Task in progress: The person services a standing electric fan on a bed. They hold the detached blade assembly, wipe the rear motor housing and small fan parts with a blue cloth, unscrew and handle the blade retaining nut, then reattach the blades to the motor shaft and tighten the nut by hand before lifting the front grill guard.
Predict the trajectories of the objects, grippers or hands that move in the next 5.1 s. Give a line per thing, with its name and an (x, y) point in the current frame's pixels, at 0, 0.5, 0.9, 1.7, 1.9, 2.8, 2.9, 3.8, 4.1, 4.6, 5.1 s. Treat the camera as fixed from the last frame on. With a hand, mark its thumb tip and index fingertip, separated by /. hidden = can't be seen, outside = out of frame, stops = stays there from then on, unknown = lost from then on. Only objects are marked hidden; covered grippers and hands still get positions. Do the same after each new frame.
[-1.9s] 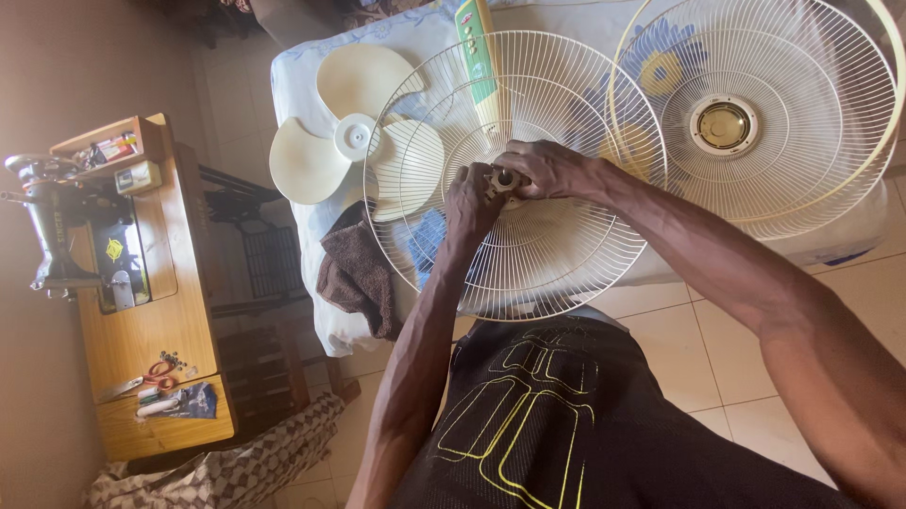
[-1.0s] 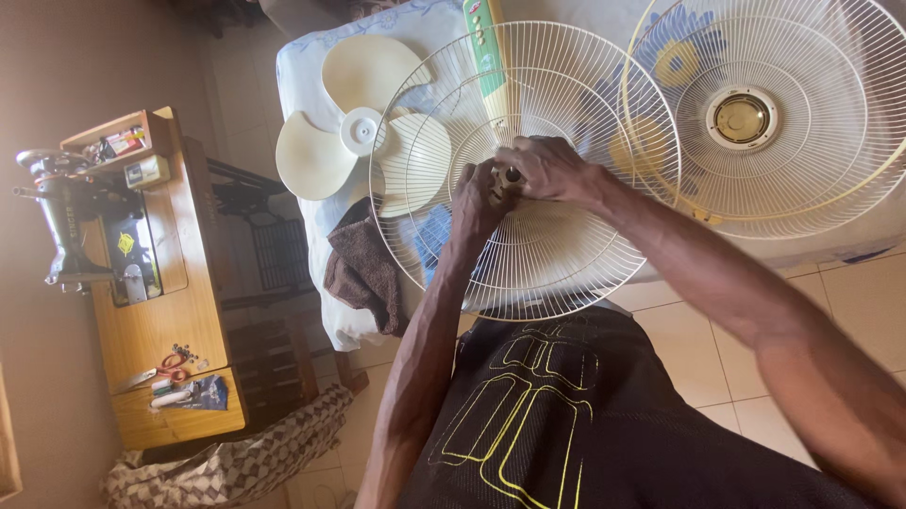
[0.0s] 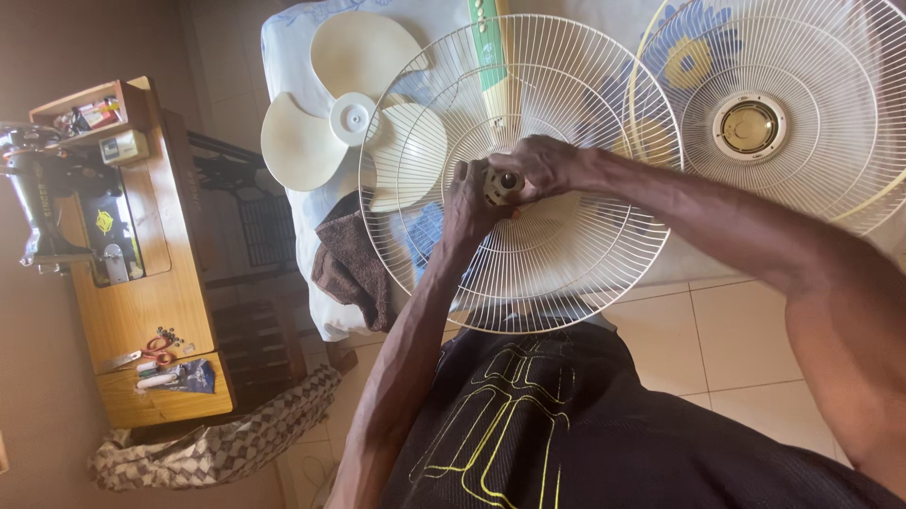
cream plastic guard rim ring: (781, 91) (781, 91) (781, 91) (781, 91) (781, 91) (781, 91) (781, 91) (781, 91) (781, 102) (808, 93) (807, 69)
left hand: (520, 215)/(489, 163) (518, 208)/(489, 160) (523, 216)/(492, 163) (520, 214)/(492, 165) (522, 213)/(494, 166) (515, 219)/(486, 168) (489, 228)/(465, 185) (738, 242)/(743, 239) (768, 237)/(762, 241) (825, 220)/(839, 211) (840, 251)/(832, 227)
right hand: (506, 200)/(506, 180) (501, 182)/(516, 165) (511, 202)/(504, 180) (498, 191)/(514, 171) (500, 189)/(515, 168) (523, 206)/(535, 178) (566, 228)/(571, 201) (843, 256)/(858, 239) (875, 232)/outside (897, 191)/(894, 182) outside/(891, 189)

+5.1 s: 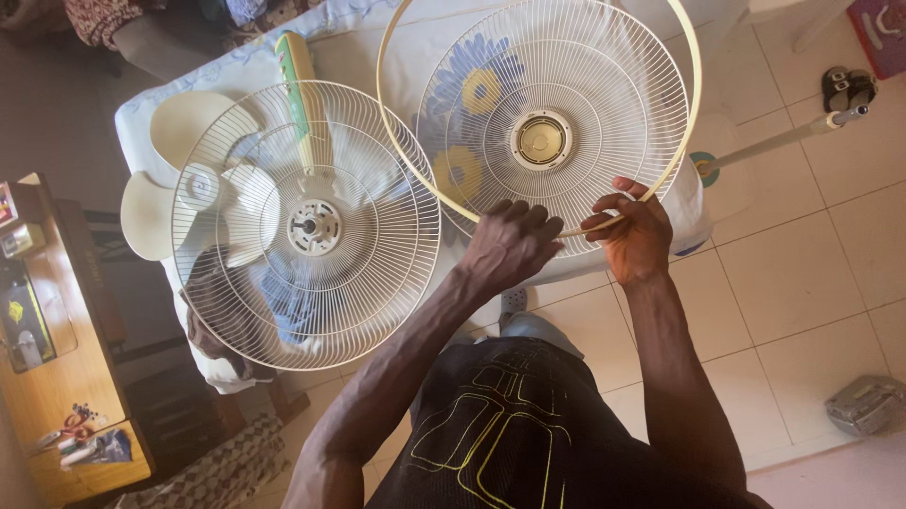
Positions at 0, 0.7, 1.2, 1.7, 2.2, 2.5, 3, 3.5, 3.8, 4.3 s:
cream plastic guard rim ring: (538, 88) (312, 148) (360, 172) (371, 171) (294, 147) (273, 158) (294, 175) (303, 193) (325, 221) (343, 234)
left hand: (560, 246)/(551, 226) (275, 327)/(277, 306) (282, 342)/(277, 325) (292, 357)/(291, 341) (273, 335)/(266, 328) (229, 336)/(212, 315) (222, 342)/(243, 322) (198, 344)/(193, 307) (170, 322)/(174, 303) (176, 313)/(193, 304)
right hand: (627, 199)/(619, 182) (452, 235)/(439, 219) (399, 222)/(384, 221) (391, 216)/(381, 215) (406, 222)/(393, 209) (418, 242)/(412, 225) (407, 275)/(403, 258) (413, 285)/(411, 263) (432, 274)/(432, 241) (438, 211)/(442, 190)

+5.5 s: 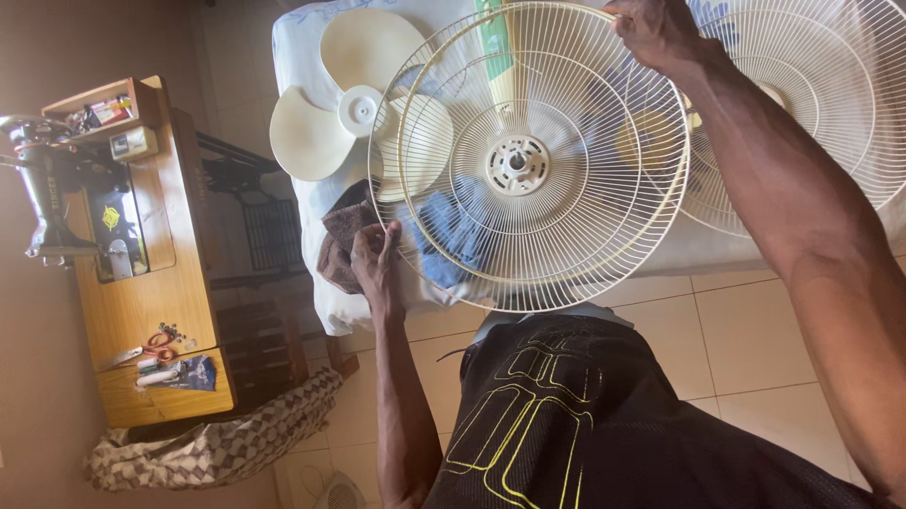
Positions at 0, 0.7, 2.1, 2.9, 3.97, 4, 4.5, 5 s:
cream plastic guard rim ring: (538, 146) (536, 147) (519, 146) (527, 148) (531, 151) (531, 151) (528, 145) (522, 145)
left hand: (392, 226)/(386, 229) (408, 230)/(416, 227) (374, 204)/(376, 211) (382, 204)/(378, 199) (395, 230)/(394, 230) (397, 234)/(395, 233) (445, 277)/(436, 278) (439, 276)/(424, 274)
right hand: (596, 12)/outside (604, 11)/(598, 7) outside outside (637, 40)/(643, 43) (638, 42)/(644, 45) (621, 32)/(624, 35) (716, 29)/(729, 5)

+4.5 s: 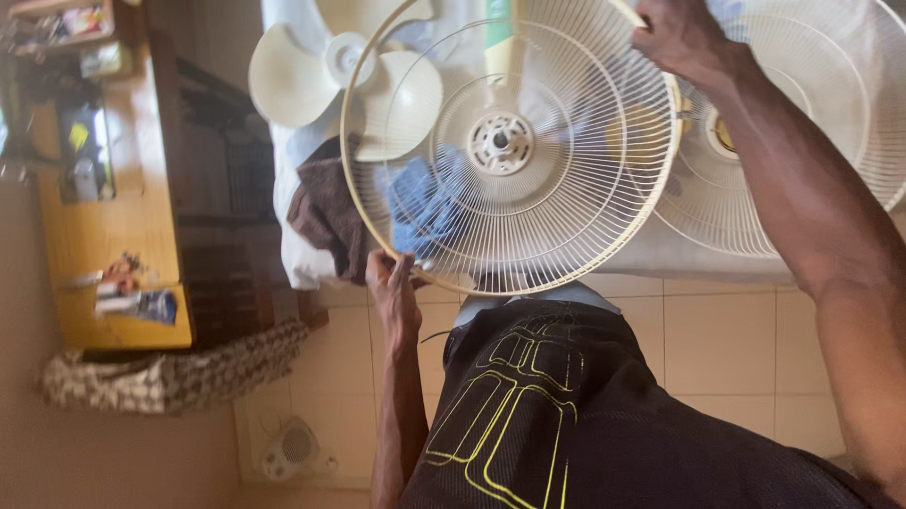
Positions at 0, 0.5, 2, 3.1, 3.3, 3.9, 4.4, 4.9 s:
cream plastic guard rim ring: (510, 130) (506, 129) (514, 150) (512, 161) (510, 157) stops
left hand: (407, 253)/(399, 253) (401, 251)/(387, 247) (408, 260)/(402, 264) (403, 270)/(390, 262) (402, 262)/(388, 256) (368, 219)/(357, 220) (404, 265)/(387, 256) (406, 263)/(399, 263)
right hand: (625, 24)/(629, 28) (717, 40)/(735, 15) (638, 221)/(649, 231) (623, 246)/(635, 241) (628, 229)/(645, 232) (667, 167)/(676, 175) (612, 251)/(628, 236) (600, 258)/(625, 238)

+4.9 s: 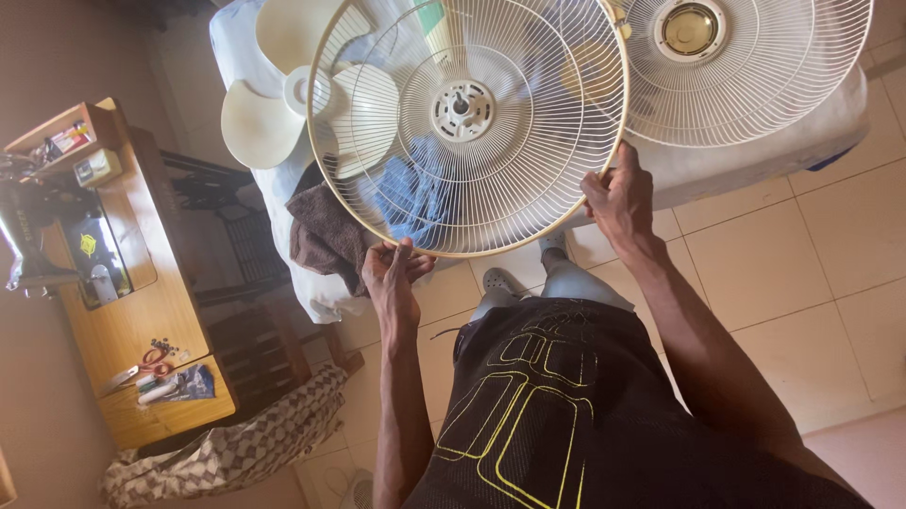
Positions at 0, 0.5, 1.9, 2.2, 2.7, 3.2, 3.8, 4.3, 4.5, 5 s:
cream three-blade fan propeller: (307, 91) (307, 91) (307, 91) (307, 91) (313, 89) (203, 73) (303, 33) outside outside (497, 13)
left hand: (402, 237)/(397, 242) (398, 244)/(397, 244) (335, 214)/(324, 215) (311, 134)/(262, 111) (337, 109)/(289, 62) (235, 98)/(162, 34) (327, 91)/outside (440, 75)/(429, 69) (525, 131)/(517, 125) (466, 161)/(459, 149)
right hand: (586, 172)/(604, 146) (607, 155)/(626, 147) (484, 139)/(472, 110) (433, 162)/(428, 126) (445, 171)/(458, 138) (412, 174)/(412, 139) (402, 105)/(406, 77) outside outside (560, 111)/(560, 92)

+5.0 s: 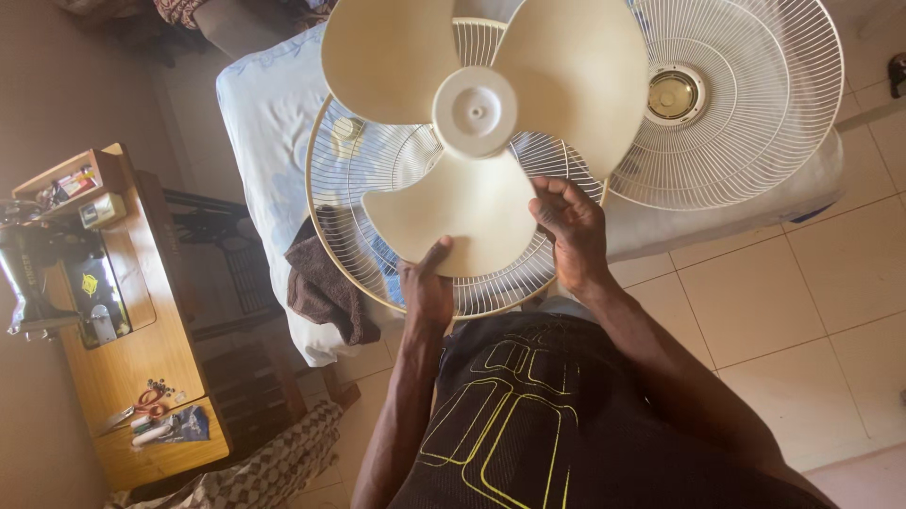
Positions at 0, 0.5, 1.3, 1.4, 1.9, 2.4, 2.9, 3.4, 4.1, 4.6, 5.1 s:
cream three-blade fan propeller: (476, 112) (424, 52) (467, 117) (450, 135) (369, 147) (362, 144) (529, 42) (513, 91) (450, 146) (444, 152) (442, 152)
left hand: (447, 242)/(442, 227) (464, 235)/(463, 221) (401, 169)/(374, 134) (413, 159)/(377, 126) (358, 167)/(367, 190) (370, 175)/(389, 172) (431, 193)/(433, 181) (450, 166)/(446, 161) (452, 170)/(446, 157) (447, 169)/(435, 149) (442, 170)/(426, 146)
right hand: (532, 204)/(533, 183) (504, 175)/(503, 137) (602, 62)/(592, 41) (580, 53)/(569, 35) outside/(510, 6) (467, 195)/(466, 164) (640, 107)/(639, 67) (626, 153)/(621, 121) (556, 162)/(546, 139) (545, 175)/(536, 155) (541, 170)/(534, 152)

